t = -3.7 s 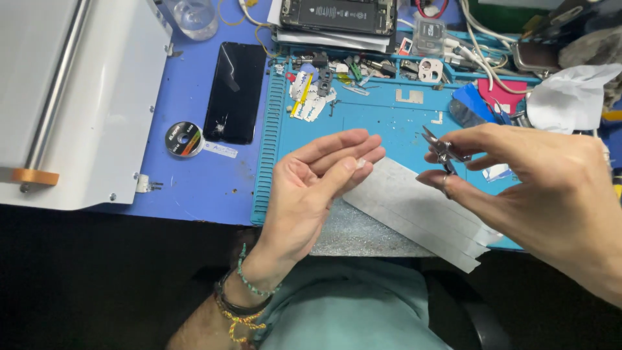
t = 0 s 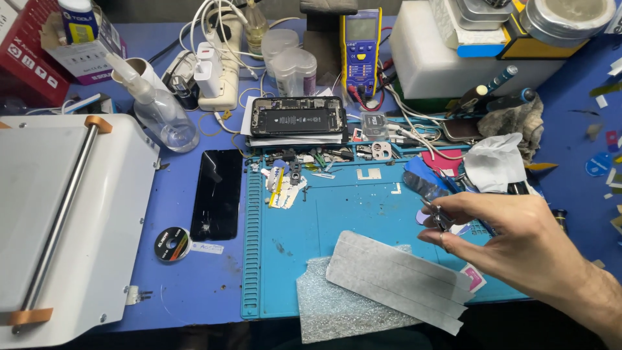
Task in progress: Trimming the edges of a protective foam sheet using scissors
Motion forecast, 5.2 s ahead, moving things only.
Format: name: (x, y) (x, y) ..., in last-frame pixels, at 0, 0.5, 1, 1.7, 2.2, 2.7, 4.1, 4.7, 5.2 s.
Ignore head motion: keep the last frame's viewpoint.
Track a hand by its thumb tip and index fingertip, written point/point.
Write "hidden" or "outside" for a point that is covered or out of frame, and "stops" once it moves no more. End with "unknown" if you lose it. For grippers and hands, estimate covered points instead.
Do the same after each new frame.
small metal scissors: (437, 216) (432, 247) (404, 277) (403, 346) (505, 225) (427, 263) (436, 269) (434, 267) (440, 268)
white tape-covered rectangular sheet: (398, 280) (398, 280) (383, 273) (385, 316) (386, 293) (379, 313) (378, 313) (380, 314) (383, 317)
right hand: (428, 244)/(429, 209) (417, 280)/(430, 239) (401, 310)/(411, 260) (416, 291)/(421, 304) (465, 250)/(468, 222) (405, 291)/(404, 274) (426, 325)/(463, 288) (426, 328)/(465, 282) (430, 328)/(452, 280)

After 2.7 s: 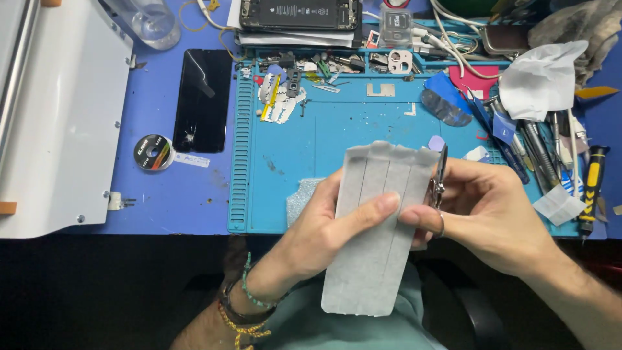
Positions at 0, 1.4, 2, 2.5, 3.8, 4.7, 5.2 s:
small metal scissors: (439, 187) (447, 196) (445, 194) (451, 195) (473, 202) stops
white tape-covered rectangular sheet: (377, 229) (377, 230) (378, 231) (381, 235) (372, 239) (381, 243) (375, 243)
left hand: (390, 199)/(400, 178) (382, 203)/(397, 192) (393, 208)/(402, 190) (397, 213)/(406, 191) (397, 214)/(418, 191) (406, 216)/(425, 208) (404, 219)/(423, 214)
right hand: (408, 215)/(410, 199) (425, 251)/(473, 218) (424, 254)/(476, 212) (429, 254)/(462, 208) (470, 246)/(518, 210) (451, 253)/(520, 205) (466, 254)/(523, 205)

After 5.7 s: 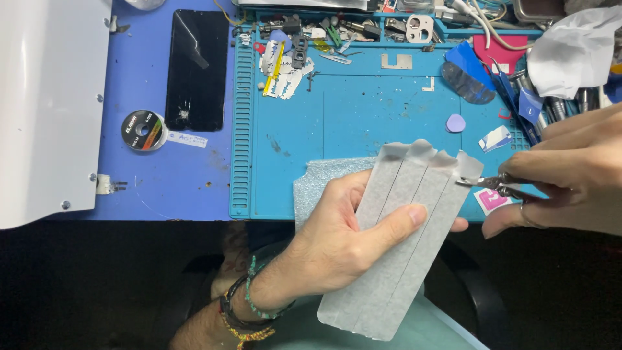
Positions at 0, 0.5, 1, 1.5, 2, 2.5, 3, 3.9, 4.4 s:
small metal scissors: (496, 184) (490, 185) (485, 184) (485, 184) (481, 183) (488, 178) (493, 189) stops
white tape-covered rectangular sheet: (395, 240) (397, 243) (399, 245) (402, 241) (402, 240) (399, 241) (401, 245) (404, 248) (407, 249)
left hand: (424, 208)/(446, 190) (429, 215)/(449, 195) (430, 215)/(440, 208) (434, 213)/(447, 180) (429, 211)/(442, 190) (432, 212)/(446, 174) (435, 219)/(464, 163) (436, 219)/(463, 175) (439, 221)/(465, 176)
right hand: (491, 239)/(525, 191) (483, 239)/(522, 192) (471, 241)/(520, 187) (471, 242)/(518, 187) (460, 234)/(529, 183) (482, 223)/(518, 185) (474, 233)/(529, 188) (473, 238)/(533, 187) (476, 241)/(537, 188)

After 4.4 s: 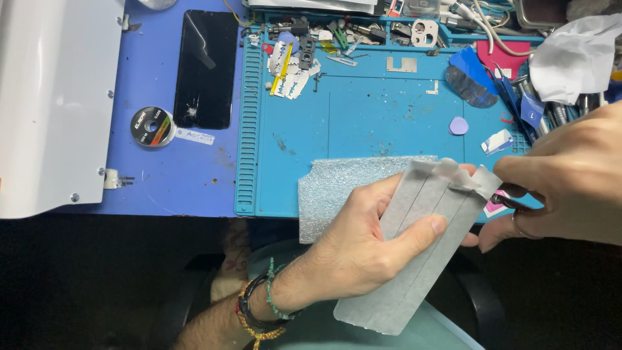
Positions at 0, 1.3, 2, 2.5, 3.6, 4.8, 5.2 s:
white tape-covered rectangular sheet: (412, 247) (417, 245) (415, 252) (416, 252) (417, 261) (414, 266) (411, 273)
left hand: (445, 219)/(470, 176) (443, 217)/(435, 224) (446, 227)/(444, 231) (446, 227)/(431, 236) (457, 237)/(432, 247) (458, 246)/(447, 248) (459, 256)/(456, 259)
right hand: (478, 243)/(539, 192) (474, 231)/(540, 187) (468, 251)/(538, 189) (474, 243)/(544, 189) (464, 260)/(539, 194) (472, 280)/(543, 210) (476, 278)/(529, 214)

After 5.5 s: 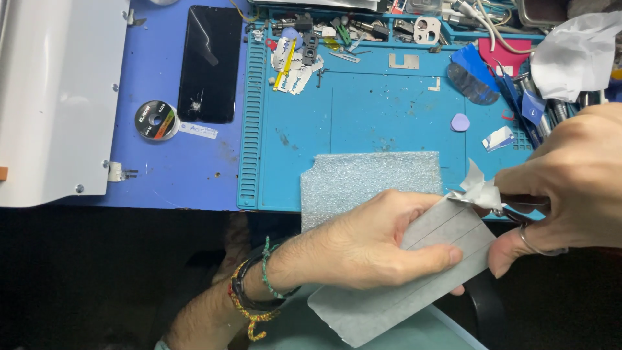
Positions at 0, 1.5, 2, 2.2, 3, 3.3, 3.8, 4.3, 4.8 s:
small metal scissors: (505, 207) (520, 159) (600, 101) (575, 108) (469, 194) (477, 168) (475, 172) (484, 185) (487, 187)
white tape-covered rectangular sheet: (405, 269) (378, 214) (421, 125) (409, 114) (360, 169) (344, 172) (327, 149) (344, 142) (343, 134)
left hand: (460, 255)/(467, 256) (400, 195)/(423, 143) (286, 118)/(328, 63) (395, 194)/(397, 118) (419, 154)/(432, 107) (406, 159)/(421, 114) (386, 151)/(401, 114) (389, 154)/(407, 123) (398, 158)/(416, 124)
right hand: (487, 271)/(541, 205) (487, 222)/(474, 186) (508, 134)/(515, 141) (490, 132)/(524, 139) (437, 242)/(461, 232) (439, 206)/(472, 215) (442, 217)/(480, 222) (447, 237)/(501, 213) (447, 233)/(513, 198)

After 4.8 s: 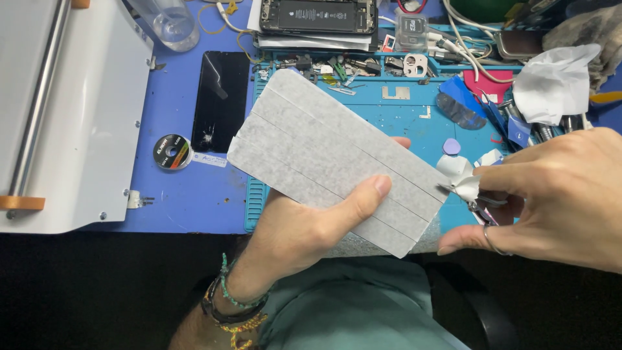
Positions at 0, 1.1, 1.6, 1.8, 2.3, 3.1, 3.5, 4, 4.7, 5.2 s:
small metal scissors: (475, 205) (490, 207) (490, 209) (490, 208) (503, 196) (491, 196) stops
white tape-covered rectangular sheet: (336, 161) (348, 166) (351, 172) (354, 172) (354, 168) (360, 176) (364, 177) (372, 182) (382, 187) (379, 186)
left hand: (383, 182)/(401, 151) (393, 185)/(411, 154) (403, 199)/(426, 165) (403, 197)/(425, 162) (399, 189)/(415, 155) (406, 199)/(416, 177) (408, 202)/(407, 189) (412, 202)/(412, 191) (424, 213)/(417, 201) (420, 208)/(415, 201)
right hand: (441, 250)/(501, 215) (461, 262)/(515, 221) (457, 258)/(527, 217) (456, 257)/(524, 216) (463, 242)/(540, 203) (454, 248)/(539, 201) (450, 252)/(529, 203) (456, 245)/(534, 197) (451, 254)/(522, 197) (453, 249)/(519, 197)

